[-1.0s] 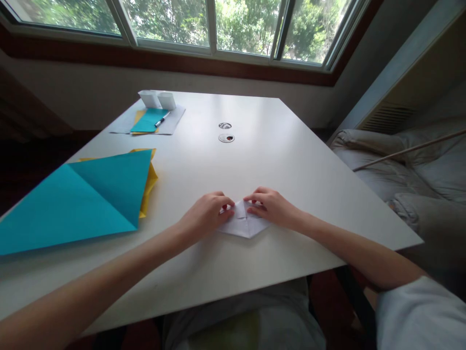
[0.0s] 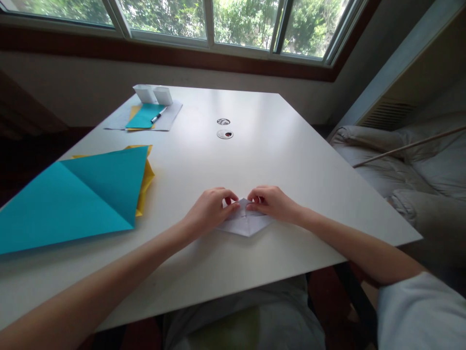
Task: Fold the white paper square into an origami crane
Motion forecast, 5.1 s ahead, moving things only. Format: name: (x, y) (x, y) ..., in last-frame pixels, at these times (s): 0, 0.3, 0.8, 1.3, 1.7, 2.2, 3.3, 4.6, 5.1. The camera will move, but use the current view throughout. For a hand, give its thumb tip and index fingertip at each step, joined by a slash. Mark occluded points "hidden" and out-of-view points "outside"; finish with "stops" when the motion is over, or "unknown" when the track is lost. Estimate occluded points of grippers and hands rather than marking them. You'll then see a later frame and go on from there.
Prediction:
left hand: (239, 205)/(239, 204) (240, 204)/(241, 206) (238, 206)/(238, 208) (233, 206)/(238, 210) (231, 209)/(239, 212) (231, 217)/(238, 217) (226, 223)/(237, 210) (223, 222)/(235, 210) (225, 214)/(228, 203)
right hand: (248, 208)/(250, 205) (245, 207)/(247, 206) (245, 202)/(246, 204) (249, 209)/(250, 207) (256, 209)/(252, 211) (260, 212)/(252, 213) (262, 215)/(255, 212) (265, 212)/(269, 212) (256, 212)/(255, 204)

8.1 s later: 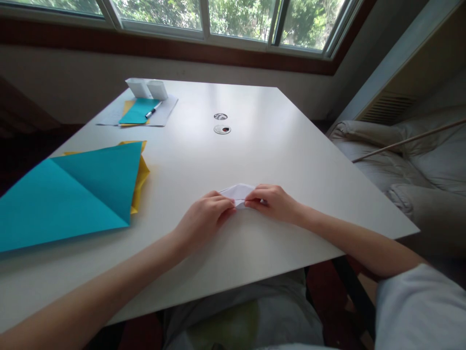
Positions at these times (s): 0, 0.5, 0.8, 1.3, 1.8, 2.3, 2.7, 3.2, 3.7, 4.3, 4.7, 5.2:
white folded origami paper: (240, 196) (240, 197) (241, 197) (240, 197) (241, 194) (242, 193) (242, 192) (243, 192) (241, 192) (242, 199) (242, 202) (243, 207)
left hand: (233, 211)/(236, 213) (235, 203)/(233, 210) (235, 203)/(232, 210) (237, 203)/(228, 212) (229, 217)/(240, 210) (234, 218)/(244, 203) (229, 219)/(241, 202) (226, 219)/(240, 202) (215, 223)/(233, 208) (236, 202)/(236, 203) (239, 208)/(238, 205) (237, 208)/(240, 208)
right hand: (247, 204)/(247, 205) (247, 204)/(255, 208) (249, 203)/(256, 208) (248, 204)/(259, 207) (249, 200)/(259, 203) (249, 199)/(258, 203) (250, 201)/(259, 198) (261, 203)/(267, 199) (261, 203)/(263, 199) (257, 207)/(255, 205) (250, 202)/(251, 198) (247, 201)/(248, 197)

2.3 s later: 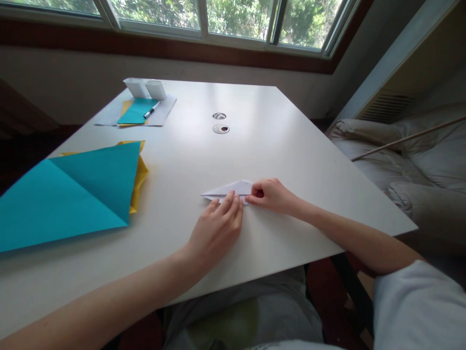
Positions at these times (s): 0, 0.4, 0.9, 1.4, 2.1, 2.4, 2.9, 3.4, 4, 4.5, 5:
white folded origami paper: (240, 192) (240, 191) (242, 191) (240, 191) (241, 197) (241, 200) (242, 205) stops
left hand: (232, 216)/(242, 201) (228, 217)/(239, 201) (224, 218)/(239, 201) (214, 221)/(231, 207) (234, 200)/(234, 202) (237, 206)/(236, 204) (235, 207)/(238, 206) (231, 202)/(234, 199) (231, 202)/(235, 197) (229, 200)/(233, 198) (223, 201)/(231, 202)
right hand: (248, 198)/(257, 201) (248, 199)/(257, 196) (259, 201)/(265, 197) (259, 201)/(262, 198) (255, 206)/(253, 204) (248, 201)/(249, 197) (246, 200)/(246, 196) (245, 198)/(247, 193) (246, 196)/(246, 195) (242, 201)/(246, 199) (253, 197)/(248, 198)

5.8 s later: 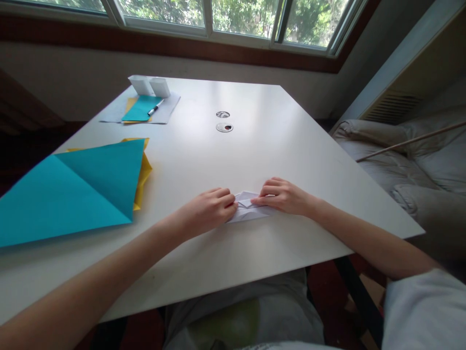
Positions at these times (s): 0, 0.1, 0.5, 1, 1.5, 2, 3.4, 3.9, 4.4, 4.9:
white folded origami paper: (245, 206) (246, 207) (248, 206) (247, 206) (244, 206) (241, 204) (240, 202) (241, 202) (243, 198) (243, 197)
left hand: (231, 209)/(234, 210) (232, 209)/(233, 210) (233, 208)/(238, 206) (227, 215)/(236, 209) (231, 218)/(230, 211) (232, 212)/(228, 195) (224, 217)/(237, 207) (230, 217)/(236, 213) (233, 212)/(231, 216) (233, 203)/(234, 205)
right hand: (261, 203)/(253, 203) (261, 204)/(253, 204) (263, 205)/(254, 203) (265, 206)/(254, 202) (260, 214)/(260, 204) (257, 210)/(255, 206) (253, 211)/(249, 209) (255, 213)/(249, 209) (253, 209)/(251, 210) (250, 200)/(253, 203)

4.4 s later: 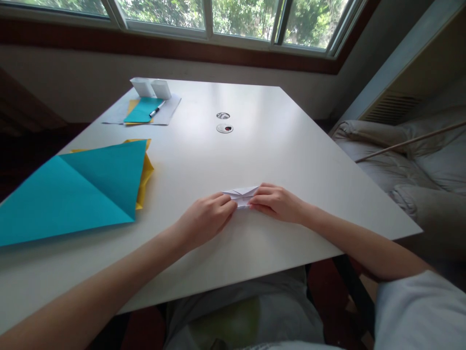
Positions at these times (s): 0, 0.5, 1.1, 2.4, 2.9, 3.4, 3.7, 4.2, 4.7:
white folded origami paper: (243, 197) (242, 197) (242, 198) (228, 192) (233, 192) (233, 192) (234, 192) (239, 190) (239, 195)
left hand: (233, 211)/(232, 215) (233, 203)/(234, 205) (231, 204)/(236, 208) (228, 223)/(236, 205) (233, 223)/(239, 205) (228, 224)/(237, 205) (229, 223)/(237, 206) (230, 214)/(238, 206) (234, 206)/(239, 202)
right hand: (252, 208)/(251, 209) (250, 199)/(253, 202) (251, 201)/(251, 202) (253, 199)/(251, 191) (253, 209)/(248, 201) (255, 208)/(251, 204) (258, 207)/(252, 205) (259, 203)/(249, 195) (251, 206)/(243, 197)

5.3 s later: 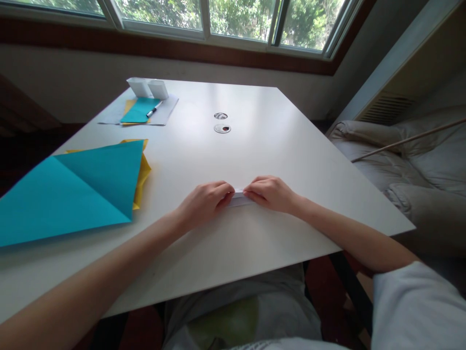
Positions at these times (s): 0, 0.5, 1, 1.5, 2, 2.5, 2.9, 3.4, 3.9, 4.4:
white folded origami paper: (239, 197) (240, 197) (239, 198) (240, 198) (240, 184) (238, 194) stops
right hand: (246, 193)/(244, 195) (244, 190)/(244, 189) (243, 193)/(242, 190) (246, 196)/(243, 193) (251, 190)/(244, 189) (248, 204)/(243, 199) stops

